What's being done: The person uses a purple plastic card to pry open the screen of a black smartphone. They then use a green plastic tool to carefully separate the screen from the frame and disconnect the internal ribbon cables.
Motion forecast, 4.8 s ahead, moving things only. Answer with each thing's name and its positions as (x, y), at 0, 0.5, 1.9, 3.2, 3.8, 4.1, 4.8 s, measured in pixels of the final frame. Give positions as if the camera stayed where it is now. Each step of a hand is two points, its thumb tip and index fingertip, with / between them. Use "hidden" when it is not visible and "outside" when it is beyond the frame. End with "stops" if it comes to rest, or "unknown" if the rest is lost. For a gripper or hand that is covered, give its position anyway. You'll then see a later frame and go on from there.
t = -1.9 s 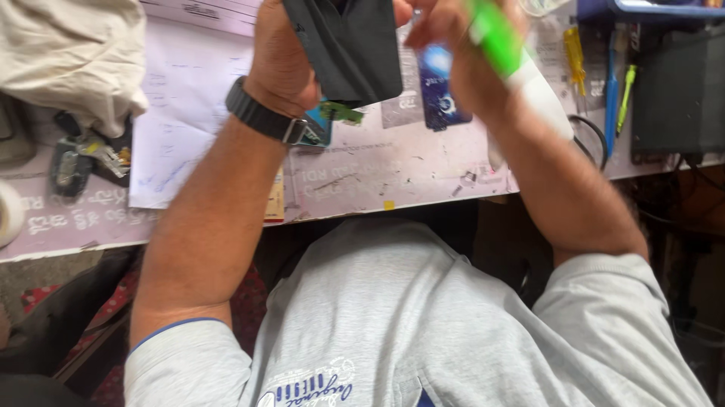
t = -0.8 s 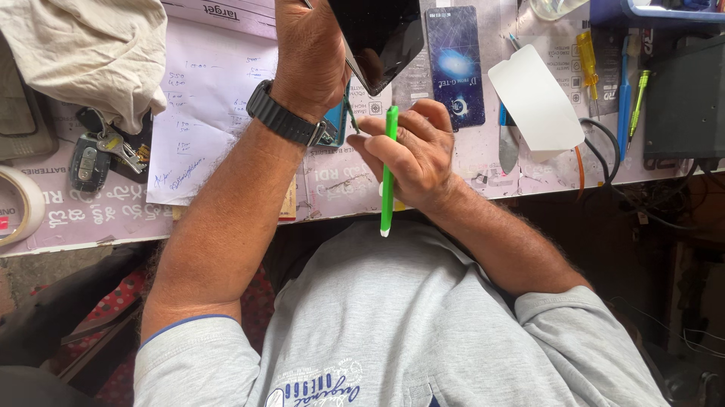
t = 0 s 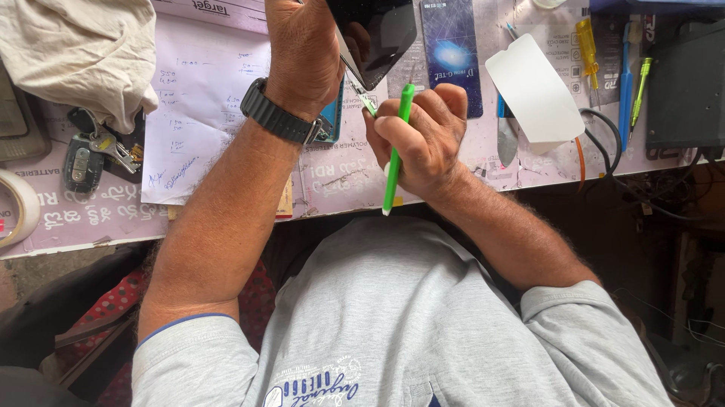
black smartphone screen assembly: (372, 28) (371, 31) (356, 37) (429, 85) (429, 90) (399, 59) (407, 46)
green utility knife: (397, 149) (376, 161) (469, 69) (520, 131) (519, 140) (559, 115) (525, 106)
left hand: outside outside/(345, 18) outside (379, 177)/(433, 21) (398, 146)/(441, 31) (380, 106)/(428, 26) (397, 84)/(438, 16)
right hand: (361, 114)/(382, 123) (335, 134)/(350, 131) (439, 46)/(430, 37) (469, 140)/(518, 105) (468, 153)/(518, 117) (540, 121)/(544, 67) (489, 45)/(514, 27)

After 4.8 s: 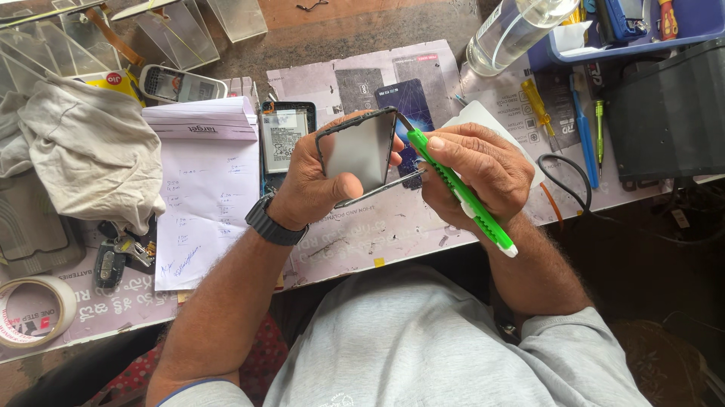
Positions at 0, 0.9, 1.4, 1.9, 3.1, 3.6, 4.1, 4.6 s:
black smartphone screen assembly: (360, 156) (365, 154) (368, 161) (377, 179) (380, 196) (382, 172) (387, 179) (390, 177)
green utility knife: (460, 192) (461, 186) (475, 193) (500, 199) (469, 225) (491, 199) (491, 182) (493, 173)
left hand: (353, 192)/(385, 124) (367, 183)/(390, 146) (370, 206)/(390, 119) (367, 229)/(396, 126) (373, 226)/(384, 137) (373, 187)/(411, 129) (365, 163)/(407, 136) (368, 154)/(402, 157)
right hand: (424, 146)/(433, 139) (422, 146)/(431, 134) (428, 154)/(431, 140) (443, 164)/(449, 153) (411, 192)/(425, 177) (419, 168)/(435, 156) (413, 165)/(418, 155) (416, 159)/(418, 148)

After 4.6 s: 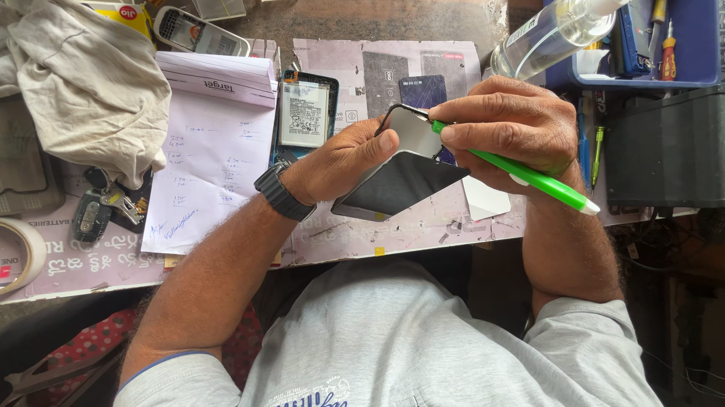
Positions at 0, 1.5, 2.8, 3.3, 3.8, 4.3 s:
black smartphone screen assembly: (402, 164) (364, 126) (396, 168) (371, 188) (364, 127) (346, 89)
green utility knife: (515, 170) (486, 195) (497, 156) (447, 158) (522, 189) (429, 197)
left hand: (388, 136)/(413, 146) (332, 104)/(366, 87) (291, 74)/(364, 108) (358, 134)/(412, 178) (297, 100)/(392, 98) (331, 110)/(353, 55)
right hand: (438, 147)/(446, 135) (458, 190)/(452, 146) (450, 195)/(451, 127) (408, 181)/(385, 134) (456, 183)/(488, 140) (390, 163)/(437, 169)

